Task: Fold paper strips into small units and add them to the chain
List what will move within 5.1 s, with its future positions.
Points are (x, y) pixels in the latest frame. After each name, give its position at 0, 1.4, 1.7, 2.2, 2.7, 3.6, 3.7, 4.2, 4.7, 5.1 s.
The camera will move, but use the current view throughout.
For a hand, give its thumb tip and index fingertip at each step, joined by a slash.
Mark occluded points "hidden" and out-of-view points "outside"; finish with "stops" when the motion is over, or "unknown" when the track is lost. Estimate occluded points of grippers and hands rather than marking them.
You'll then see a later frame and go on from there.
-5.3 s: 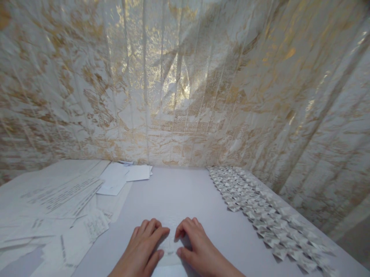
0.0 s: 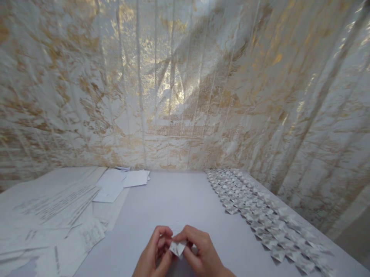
small printed white paper piece: (177, 248) (174, 247) (170, 248) (175, 243) (181, 245) (176, 239) (174, 240) (170, 249) stops
left hand: (173, 243)/(173, 241) (174, 235)/(171, 242) (172, 235)/(169, 233) (174, 241)/(169, 253) (177, 242)/(174, 239) (174, 240)/(171, 245) (171, 239)/(172, 247) unknown
right hand: (180, 245)/(172, 248) (175, 238)/(177, 233) (169, 256)/(171, 252) (179, 243)/(179, 241) (187, 247)/(180, 246) (172, 240)/(175, 247) (175, 239)/(172, 242) (174, 247)/(172, 250) (175, 257)/(169, 239) (177, 256)/(170, 246)

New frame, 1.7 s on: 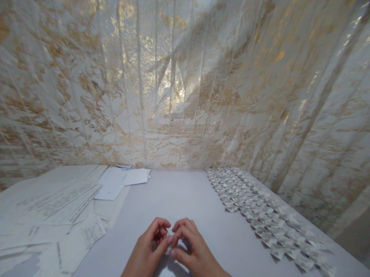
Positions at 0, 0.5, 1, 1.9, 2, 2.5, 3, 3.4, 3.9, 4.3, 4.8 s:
small printed white paper piece: (171, 245) (175, 240) (181, 242) (176, 236) (175, 237) (170, 245) (171, 247) (172, 246) (173, 244) stops
left hand: (172, 232)/(170, 230) (175, 238)/(170, 250) (178, 239)/(175, 236) (174, 237)/(172, 242) (171, 236)/(172, 244) unknown
right hand: (170, 252)/(172, 248) (179, 240)/(179, 238) (188, 244)/(180, 243) (172, 237)/(176, 244) (176, 237)/(173, 239) (175, 244)/(172, 247) (175, 254)/(169, 236) (177, 253)/(170, 243) (177, 239)/(177, 241) (184, 239)/(178, 235) (184, 240)/(178, 236)

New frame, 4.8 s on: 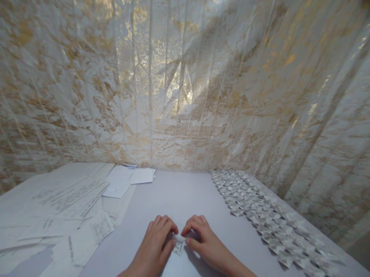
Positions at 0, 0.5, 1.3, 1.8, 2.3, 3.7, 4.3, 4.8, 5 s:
small printed white paper piece: (179, 245) (177, 242) (177, 243) (176, 242) (177, 239) (178, 234) (177, 233) stops
left hand: (173, 240)/(178, 240) (172, 248)/(176, 243) (171, 241)/(173, 243) (173, 245)/(175, 243) (174, 240)/(176, 240) (178, 235)/(183, 231) (182, 236)/(175, 238) (179, 235)/(175, 237) (176, 234)/(174, 227)
right hand: (189, 241)/(183, 237) (184, 242)/(181, 245) (183, 242)/(182, 239) (181, 248)/(175, 241) (184, 242)/(177, 238) (176, 237)/(179, 228) (183, 240)/(179, 239) (182, 236)/(179, 230) (180, 240)/(178, 239)

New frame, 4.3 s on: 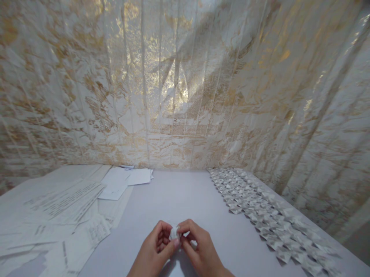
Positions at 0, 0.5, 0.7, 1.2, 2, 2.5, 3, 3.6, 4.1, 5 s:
small printed white paper piece: (175, 234) (174, 232) (174, 233) (175, 236) (175, 236) (176, 240) (174, 234) (175, 238) stops
left hand: (180, 236)/(173, 239) (177, 236)/(173, 237) (174, 235)/(172, 227) (176, 237)/(174, 234) (179, 240)/(174, 230) (175, 236)/(173, 235) (176, 237)/(170, 227) (176, 238)/(172, 243) (182, 245)/(175, 243) (179, 242)/(174, 244)
right hand: (182, 240)/(177, 239) (180, 236)/(176, 231) (178, 240)/(177, 240) (179, 241)/(180, 243) (176, 242)/(176, 241) (178, 243)/(177, 242) (176, 248)/(174, 232) (177, 240)/(170, 237) (176, 235)/(175, 243) (178, 237)/(181, 244)

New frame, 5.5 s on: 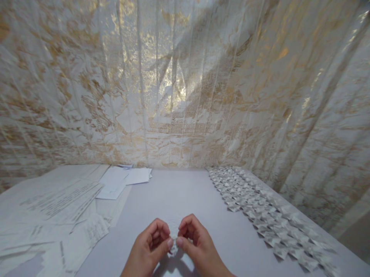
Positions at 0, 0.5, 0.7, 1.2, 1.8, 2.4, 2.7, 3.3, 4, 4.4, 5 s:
small printed white paper piece: (174, 242) (180, 232) (180, 239) (174, 245) (176, 241) (176, 238) (175, 239) (175, 242) (176, 231) (177, 236) (175, 238)
left hand: (177, 236)/(168, 239) (179, 239)/(174, 246) (178, 238)/(179, 254) (178, 234)/(172, 252) (181, 241)/(174, 256) (176, 234)/(175, 248) (176, 237)/(170, 239) (176, 241)/(172, 248) (169, 230)/(168, 240) (169, 232)/(169, 243) (173, 235)/(173, 253)
right hand: (175, 239)/(179, 233) (178, 234)/(181, 238) (184, 243)/(179, 244) (174, 248)/(174, 252) (173, 244)/(178, 232) (175, 243)/(178, 238) (175, 242)/(178, 238) (177, 243)/(175, 245) (181, 230)/(183, 234) (169, 248)/(173, 235) (175, 240)/(174, 252)

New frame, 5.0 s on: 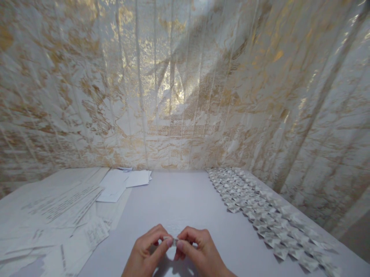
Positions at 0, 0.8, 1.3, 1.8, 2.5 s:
left hand: (173, 237)/(173, 255) (171, 241)/(178, 233) (171, 244)/(176, 235) (167, 234)/(171, 235) (170, 249)/(175, 241)
right hand: (174, 242)/(174, 254) (178, 234)/(179, 238) (182, 244)/(177, 229) (182, 248)/(175, 230) (185, 248)/(175, 230)

